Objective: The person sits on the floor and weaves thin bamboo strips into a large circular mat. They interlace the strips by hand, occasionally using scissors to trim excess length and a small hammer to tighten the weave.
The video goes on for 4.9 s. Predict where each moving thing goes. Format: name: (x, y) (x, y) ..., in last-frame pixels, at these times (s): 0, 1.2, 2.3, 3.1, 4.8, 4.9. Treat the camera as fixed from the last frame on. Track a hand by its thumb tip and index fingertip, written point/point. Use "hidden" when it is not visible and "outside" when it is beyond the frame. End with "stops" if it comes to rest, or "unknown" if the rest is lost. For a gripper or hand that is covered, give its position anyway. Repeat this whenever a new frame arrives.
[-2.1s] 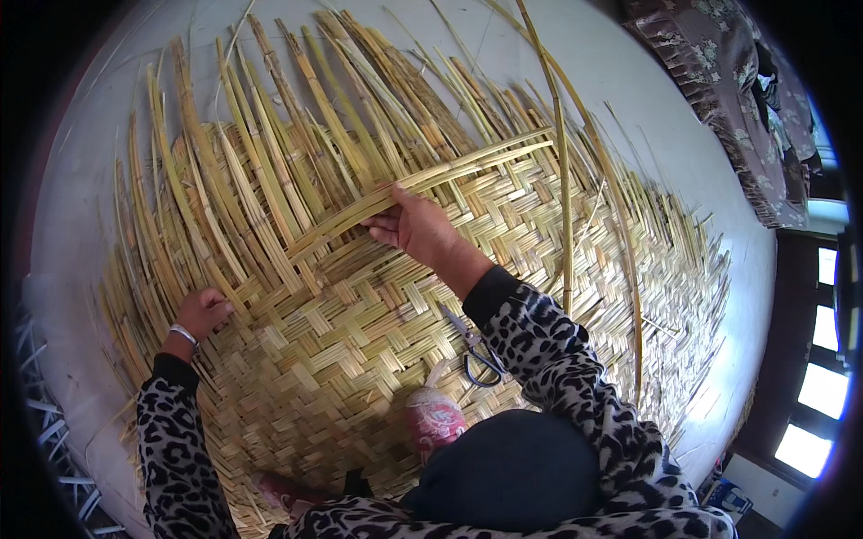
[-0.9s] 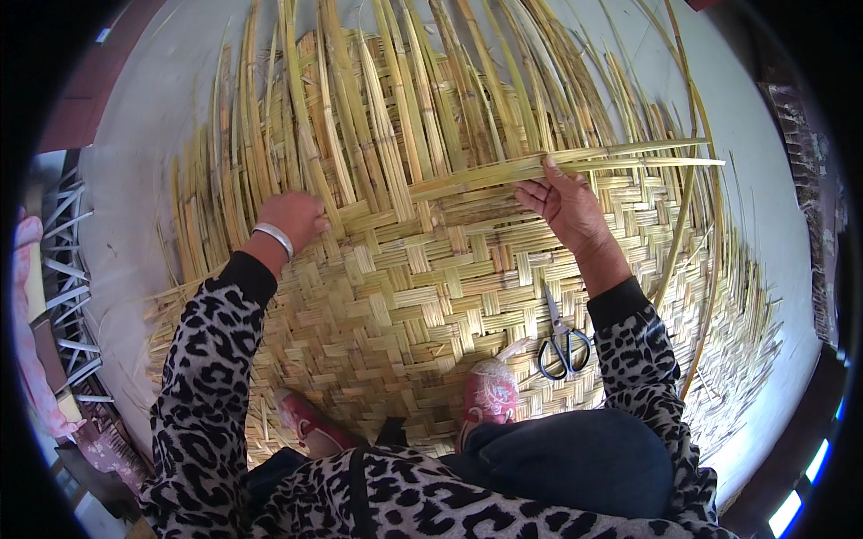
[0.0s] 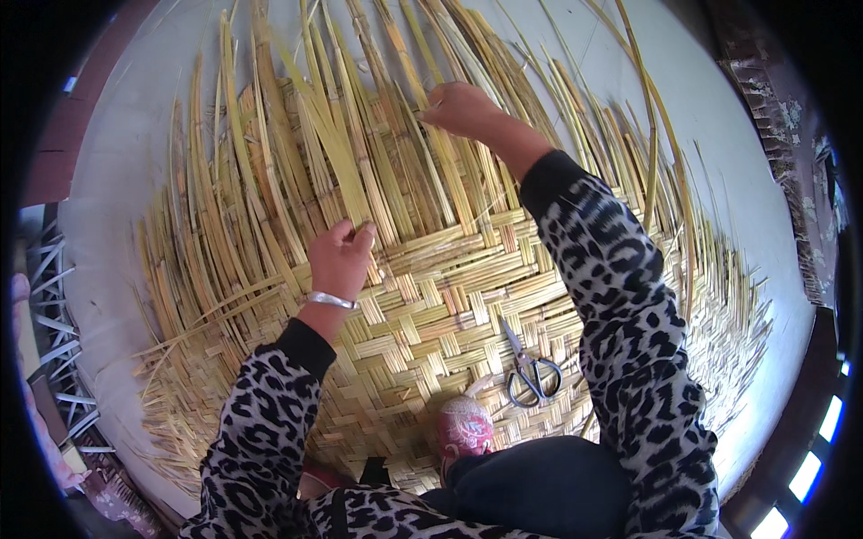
bunch of flat bamboo strips: (337, 155) (441, 139) (522, 190) (495, 124) (589, 155) (589, 162)
left hand: (373, 226)/(359, 248) (388, 231)/(381, 228) (395, 228)/(379, 227) (494, 182)/(475, 191) (494, 185)/(484, 183) (491, 185)/(483, 183)
right hand: (420, 118)/(435, 106) (428, 135)/(421, 139) (546, 176)/(544, 171) (526, 188)/(513, 177) (553, 166)/(545, 154) (558, 173)/(551, 160)

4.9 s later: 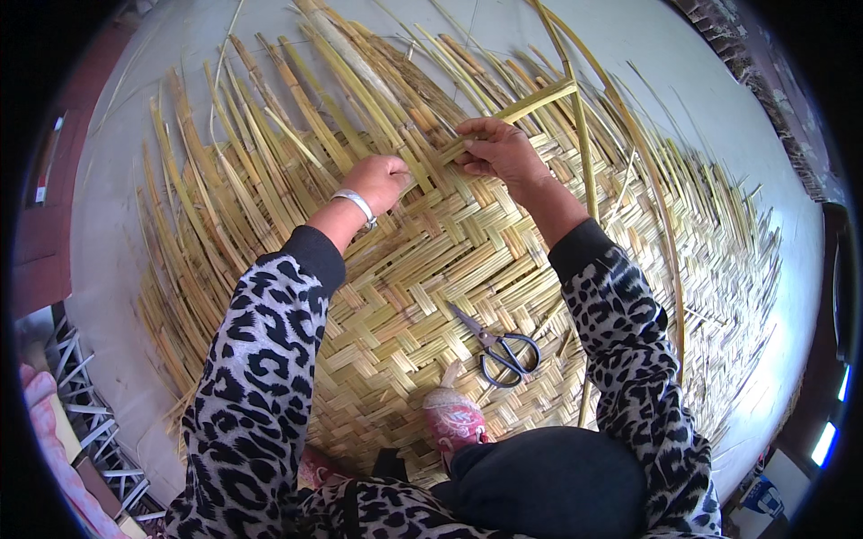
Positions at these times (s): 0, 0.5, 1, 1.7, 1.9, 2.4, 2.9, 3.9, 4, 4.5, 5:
bunch of flat bamboo strips: (499, 120) (485, 114) (502, 130) (530, 127) (530, 125) (524, 122) (476, 95) (422, 104) (424, 103) (469, 120) (485, 109)
left hand: (409, 178)/(404, 178) (410, 177)/(405, 175) (414, 191)/(406, 188) (486, 160)/(470, 148) (488, 163)/(465, 149) (481, 157)/(464, 151) (467, 147)/(451, 155) (454, 141)/(449, 153) (454, 141)/(450, 153) (467, 147)/(452, 154) (463, 152)/(455, 150)
right hand: (467, 143)/(458, 133) (481, 115)/(480, 121) (480, 140)/(484, 141) (529, 133)/(518, 132) (538, 124)/(526, 123) (546, 117)/(526, 124) (483, 82)/(469, 101) (458, 104)/(458, 106) (468, 101)/(458, 96) (471, 102)/(463, 96) (495, 99)/(486, 93)

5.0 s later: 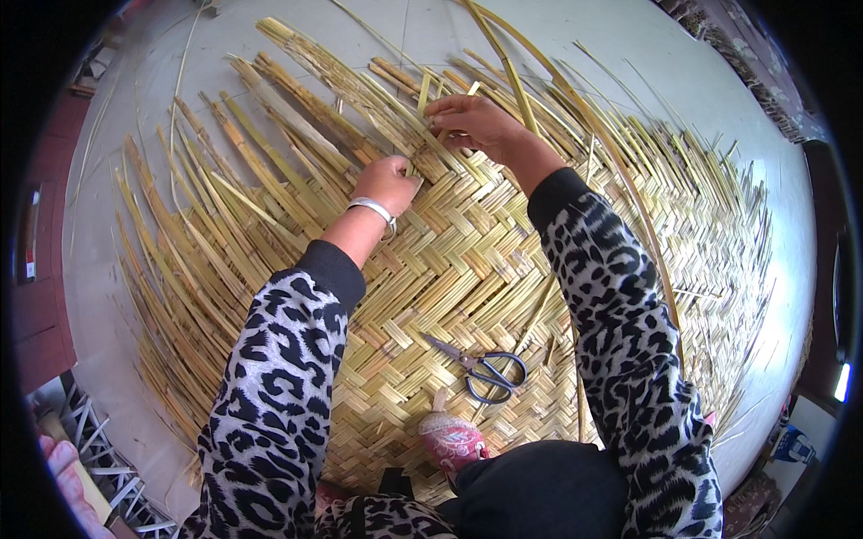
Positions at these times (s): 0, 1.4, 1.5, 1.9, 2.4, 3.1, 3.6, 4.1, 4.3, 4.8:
bunch of flat bamboo strips: (429, 128) (470, 143) (471, 141) (496, 123) (451, 103) (466, 125) hidden hidden hidden hidden
left hand: (415, 177)/(407, 176) (417, 171)/(405, 152) (440, 158)/(428, 134) (482, 144)/(469, 142) (467, 128)/(466, 135) (463, 130)/(454, 132) (221, 323)/(220, 314) (214, 422)/(226, 420) (202, 417)/(208, 410) (170, 436)/(179, 429)
right hand: (436, 117)/(427, 112) (474, 128)/(473, 123) (483, 123)/(479, 118) (530, 110)/(522, 108) (444, 82)/(455, 80) (449, 85)/(454, 86) (459, 121)/(471, 96) (434, 277)/(398, 248) (333, 317)/(305, 297) (263, 368)/(257, 357)

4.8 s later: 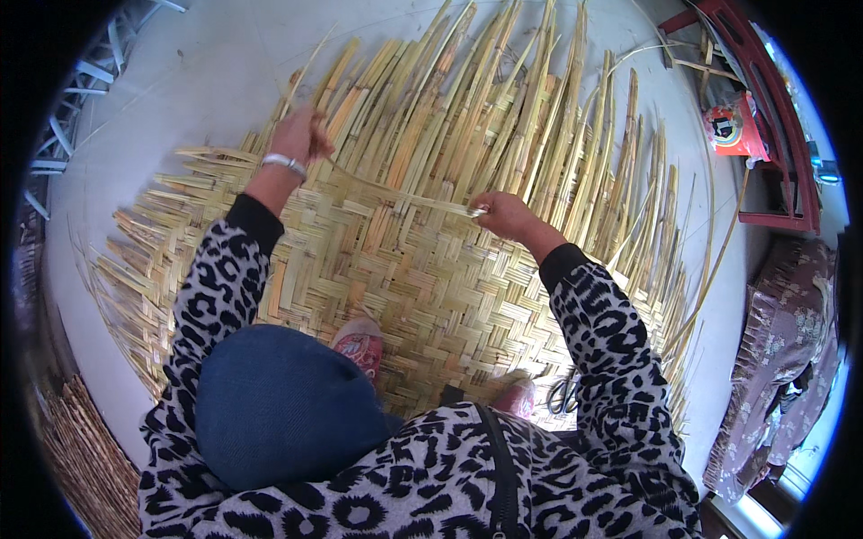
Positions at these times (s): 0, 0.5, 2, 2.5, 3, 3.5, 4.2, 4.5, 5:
bunch of long thin bamboo strips: (371, 185) (479, 108) (533, 101) (369, 143) (347, 169) (319, 160) (490, 93) (515, 98) (459, 85)
left hand: (307, 104)/(323, 116) (451, 114)/(437, 97) (494, 164)/(485, 161) (378, 141)/(385, 132) (349, 168)/(351, 161) (334, 162)/(339, 157) (389, 147)/(379, 145) (396, 142)/(381, 136) (407, 144)/(389, 141)
right hand: (476, 222)/(473, 208) (482, 206)/(490, 209) (485, 215)/(484, 205) (482, 212)/(484, 204) (485, 213)/(487, 205) (400, 195)/(402, 186) (423, 188)/(435, 202) (426, 184)/(435, 201) (420, 174)/(431, 186)

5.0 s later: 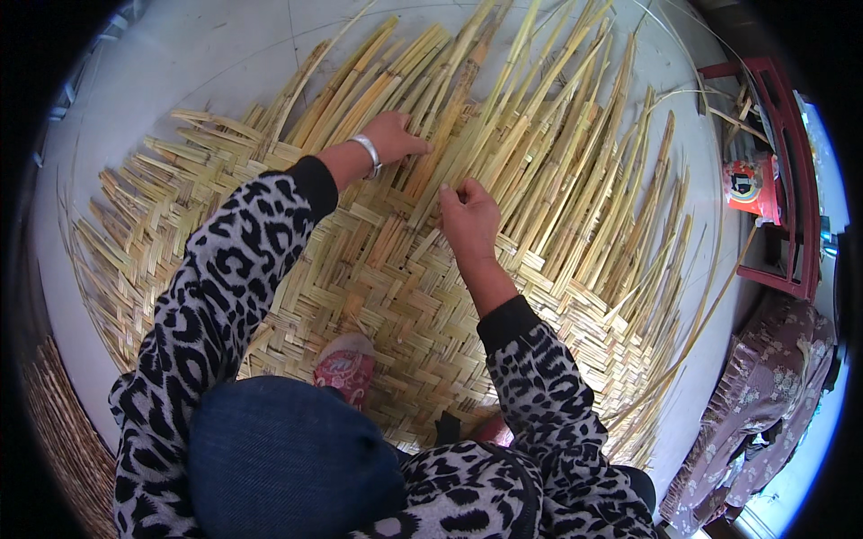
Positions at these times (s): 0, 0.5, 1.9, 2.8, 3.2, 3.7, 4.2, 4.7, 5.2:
bunch of long thin bamboo strips: (502, 94) (384, 105) (323, 110) (303, 147) (297, 135) (307, 134) (290, 137) (241, 126) (436, 68)
left hand: (434, 150)/(413, 142) (394, 116)/(397, 108) (379, 147)/(371, 136) (356, 172)/(344, 160) (358, 164)/(346, 154) (368, 160)/(354, 153) (341, 163)/(331, 155) (311, 133)/(307, 129) (376, 131)/(363, 118)
right hand: (443, 187)/(452, 201) (420, 188)/(426, 178) (432, 179)/(431, 176) (422, 196)/(426, 188) (426, 204)/(422, 195) (425, 222)/(418, 194) (423, 212)/(418, 186) (358, 169)/(366, 164) (378, 166)/(388, 168)

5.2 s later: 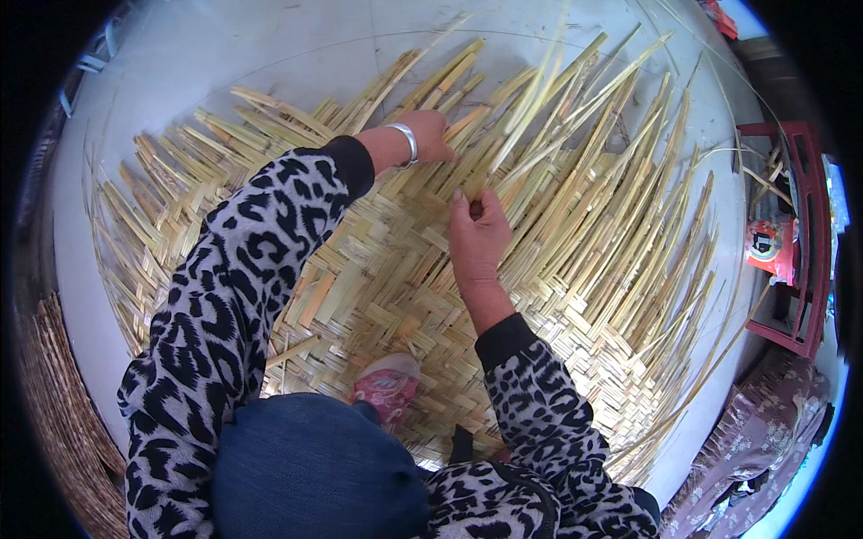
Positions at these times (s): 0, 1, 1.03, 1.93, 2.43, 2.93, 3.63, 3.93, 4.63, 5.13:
bunch of long thin bamboo strips: (529, 108) (370, 111) (369, 113) (330, 103) (420, 67) (464, 64) (405, 92) (378, 114) (293, 100) (249, 83)
left hand: (451, 154)/(437, 137) (384, 125)/(390, 115) (376, 126)/(383, 117) (329, 115)/(335, 111) (387, 117)/(381, 105) (387, 126)/(378, 119) (384, 116)/(386, 117) (369, 108)/(380, 105) (331, 118)/(333, 110) (312, 130)/(310, 113)
right hand: (457, 193)/(464, 197) (444, 193)/(443, 183) (444, 192)/(443, 182) (384, 150)/(391, 150) (395, 145)/(403, 146) (404, 145)/(407, 152) (391, 137)/(396, 138) (386, 144)/(389, 140) (391, 165)/(384, 146) (453, 242)/(437, 217)

